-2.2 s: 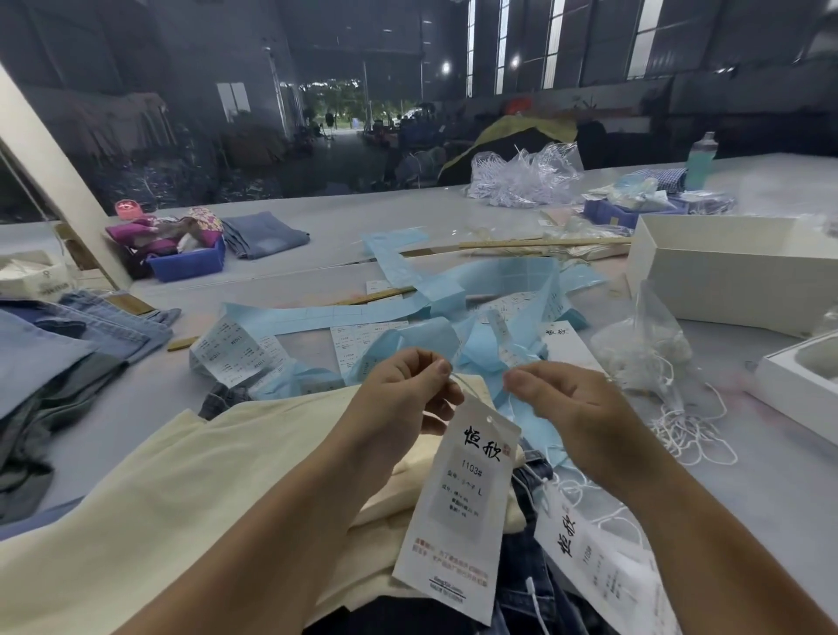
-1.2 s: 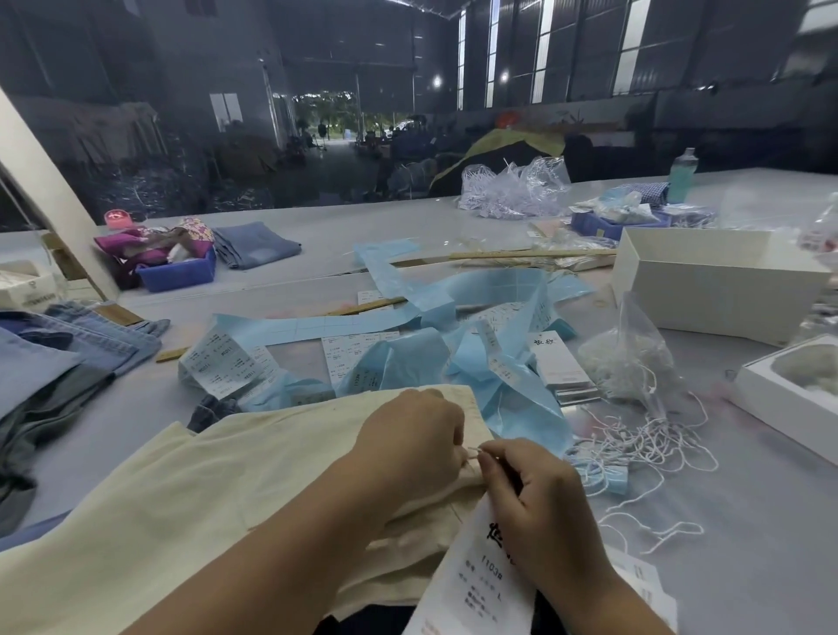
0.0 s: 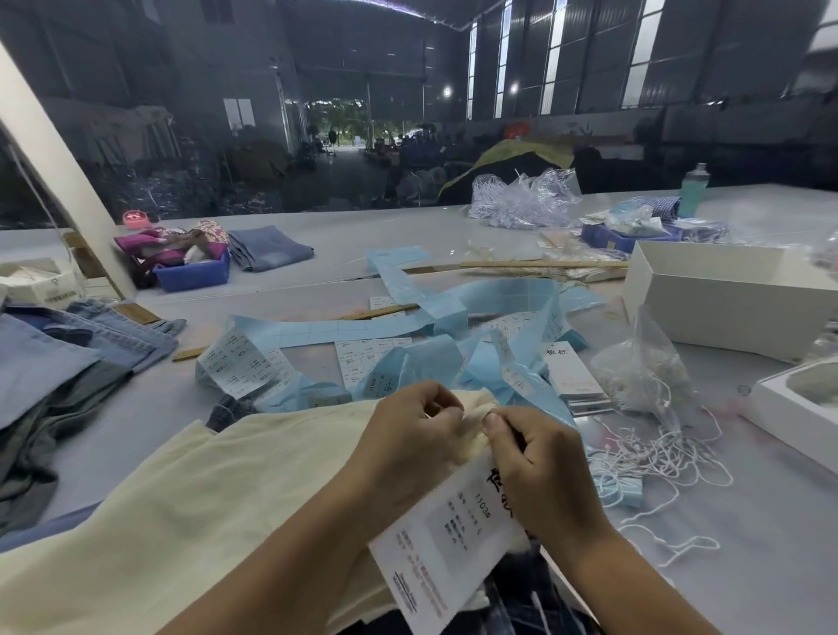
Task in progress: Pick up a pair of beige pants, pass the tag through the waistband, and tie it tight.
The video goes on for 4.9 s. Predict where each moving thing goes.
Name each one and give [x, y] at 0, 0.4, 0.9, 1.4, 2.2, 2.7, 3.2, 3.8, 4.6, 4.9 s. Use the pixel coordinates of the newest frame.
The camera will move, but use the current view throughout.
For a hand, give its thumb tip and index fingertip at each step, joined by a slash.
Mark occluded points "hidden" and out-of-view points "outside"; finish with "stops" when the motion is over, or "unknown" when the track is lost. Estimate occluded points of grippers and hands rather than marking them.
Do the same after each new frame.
white hang tag with string: [449, 539] [453, 528] [458, 538] [445, 547] [459, 538] [458, 541] [458, 548] [460, 556] [461, 566] [462, 569]
beige pants: [229, 504] [216, 514] [224, 512] [227, 521] stops
left hand: [461, 407]/[467, 418] [456, 402]/[466, 414] [464, 380]/[476, 392] [467, 428]/[478, 439] [481, 397]/[483, 402] [492, 401]/[496, 408] [490, 411]/[508, 424] [489, 432]/[508, 426] [491, 453]/[500, 462] [489, 459]/[499, 470]
right hand: [493, 415]/[491, 446] [524, 412]/[520, 445] [534, 451]/[532, 450] [501, 470]/[486, 466] [495, 434]/[494, 423] [494, 433]/[488, 422] [505, 424]/[498, 422] [500, 439]/[499, 435] [499, 447]/[490, 453] [499, 453]/[486, 462]

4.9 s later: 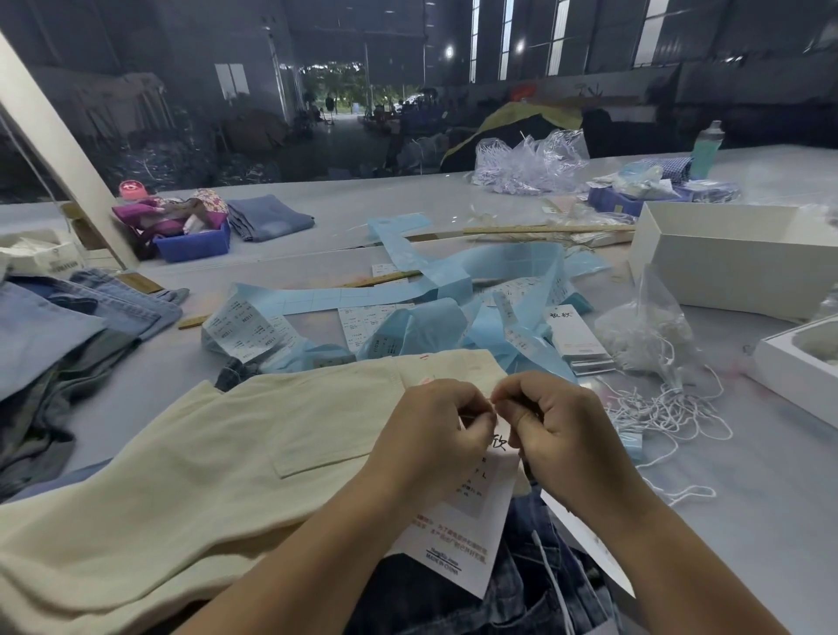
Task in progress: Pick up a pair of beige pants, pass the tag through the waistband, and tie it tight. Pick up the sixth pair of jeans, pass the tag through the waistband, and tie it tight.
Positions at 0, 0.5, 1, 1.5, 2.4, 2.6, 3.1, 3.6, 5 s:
white hang tag with string: [465, 511] [457, 509] [456, 506] [455, 509] [454, 511] [453, 513] [435, 508] [439, 531] hidden
left hand: [491, 409]/[501, 420] [489, 401]/[500, 406] [491, 403]/[495, 401] [493, 401]/[497, 406] [487, 403]/[492, 413] [492, 407]/[493, 415] [495, 425]/[481, 402] [497, 413]/[500, 418] unknown
right hand: [501, 404]/[489, 412] [497, 402]/[492, 401] [494, 400]/[491, 398] [495, 401]/[491, 400] [494, 405]/[488, 412] [490, 408]/[484, 415] [491, 409]/[483, 417] [498, 421]/[489, 417] [187, 490]/[195, 451]

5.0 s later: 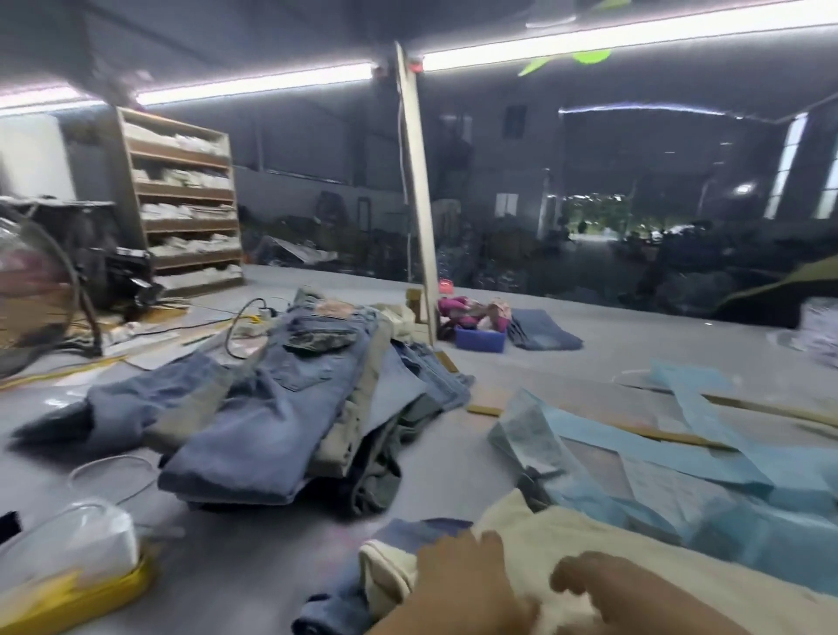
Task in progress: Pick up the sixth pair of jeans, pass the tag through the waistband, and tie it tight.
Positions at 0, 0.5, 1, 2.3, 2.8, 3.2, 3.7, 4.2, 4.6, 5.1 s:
blue jeans with leather patch: [281, 399] hidden hidden [630, 629] [570, 608] [542, 619] outside [559, 627] [541, 614] [536, 602]

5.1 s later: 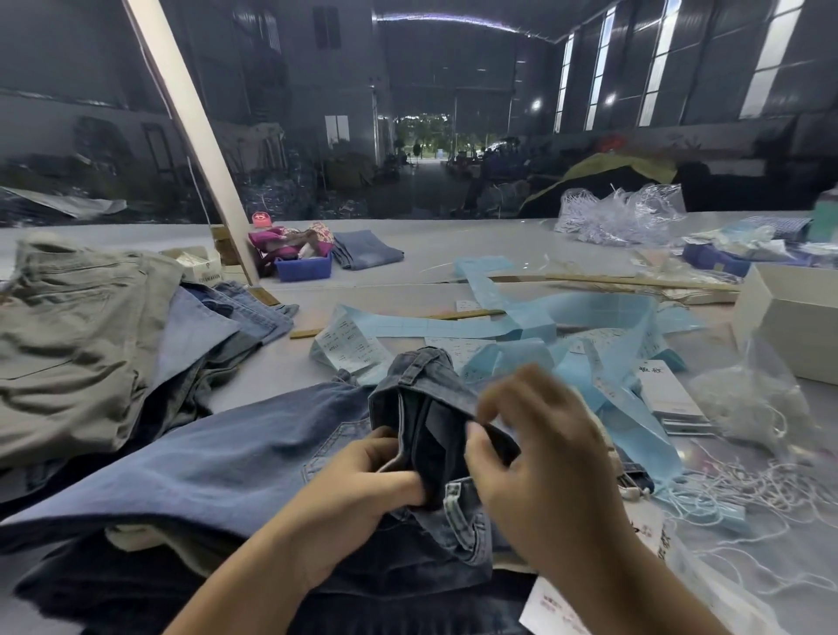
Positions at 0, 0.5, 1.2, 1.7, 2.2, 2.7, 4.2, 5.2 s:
blue jeans with leather patch: [301, 465] [297, 467] [317, 475] [317, 478] [335, 461] [465, 402] stops
blue backing strip with size stickers: [504, 359] [504, 359] [504, 359] [504, 359] [504, 359] [481, 367] [500, 385] [489, 356]
left hand: [430, 495]/[451, 471] [432, 507]/[451, 480] [441, 429]/[421, 451] [429, 442]/[423, 457] [547, 455]/[484, 456] [457, 345]/[454, 337] [462, 393]/[462, 377] [487, 341]/[498, 298]
right hand: [467, 439]/[475, 432] [438, 416]/[450, 453] [514, 446]/[517, 475] [498, 466]/[500, 491] [546, 388]/[535, 407] [472, 284]/[476, 286] [508, 327]/[505, 323] [484, 339]/[483, 351]

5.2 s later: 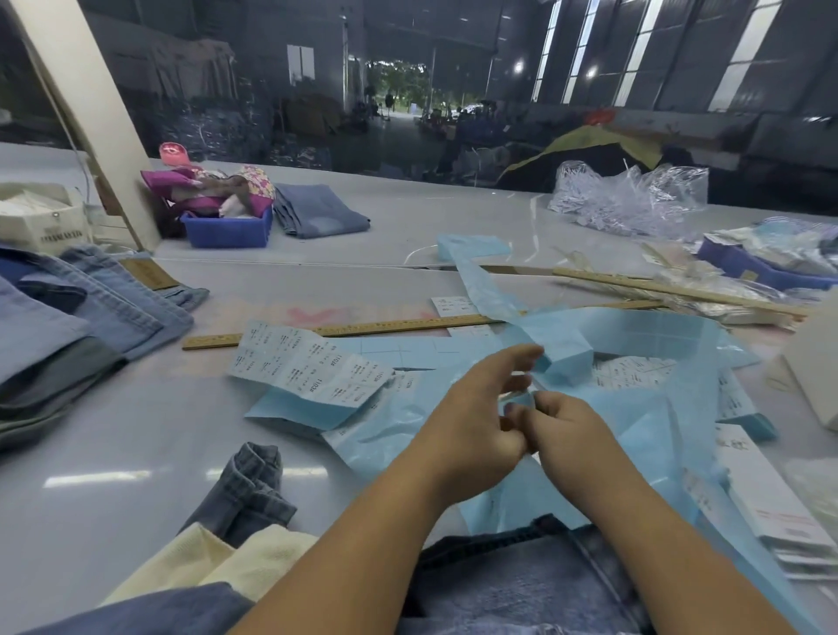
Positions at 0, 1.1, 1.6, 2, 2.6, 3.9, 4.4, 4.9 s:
blue backing strip with size stickers: [517, 439] [525, 416] [467, 449] [462, 450] [455, 448] [449, 415] [485, 401] [485, 400]
left hand: [521, 420]/[548, 343] [485, 423]/[465, 427] [408, 449]/[407, 444] [413, 446]/[383, 427] [378, 440]/[360, 414] [439, 360]/[450, 347] [453, 363]/[491, 356] [477, 369]/[485, 358]
right hand: [510, 406]/[511, 435] [571, 391]/[567, 394] [518, 422]/[515, 408] [516, 422]/[516, 407] [511, 425]/[507, 417] [514, 382]/[508, 414] [509, 391]/[507, 402] [506, 397]/[508, 398]

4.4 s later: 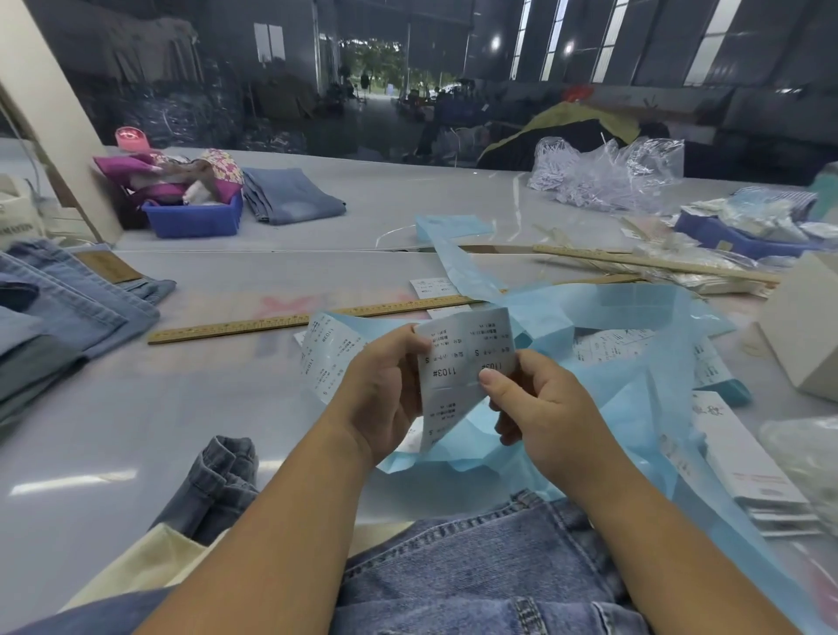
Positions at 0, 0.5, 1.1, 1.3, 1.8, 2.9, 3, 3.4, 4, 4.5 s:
blue backing strip with size stickers: [458, 380] [459, 379] [433, 420] [463, 441] [458, 385] [388, 361] [383, 365] [368, 378] stops
blue backing strip with two stickers: hidden hidden [584, 403] [584, 403] [599, 396] [591, 379] [590, 365] [537, 346] [527, 383] [530, 395]
left hand: [427, 343]/[465, 334] [452, 348]/[459, 336] [412, 329]/[415, 320] [481, 428]/[481, 409] [421, 385]/[423, 392] [444, 419]/[435, 407] [444, 400]/[428, 395] [548, 362]/[541, 377] [492, 364]/[511, 355] [489, 351]/[461, 322]
right hand: [484, 368]/[482, 380] [482, 375]/[483, 376] [473, 425]/[487, 397] [473, 437]/[454, 386] [620, 426]/[647, 393] [605, 423]/[588, 392] [594, 406]/[573, 364] [519, 414]/[516, 343] [539, 378]/[529, 377] [536, 386]/[526, 382]

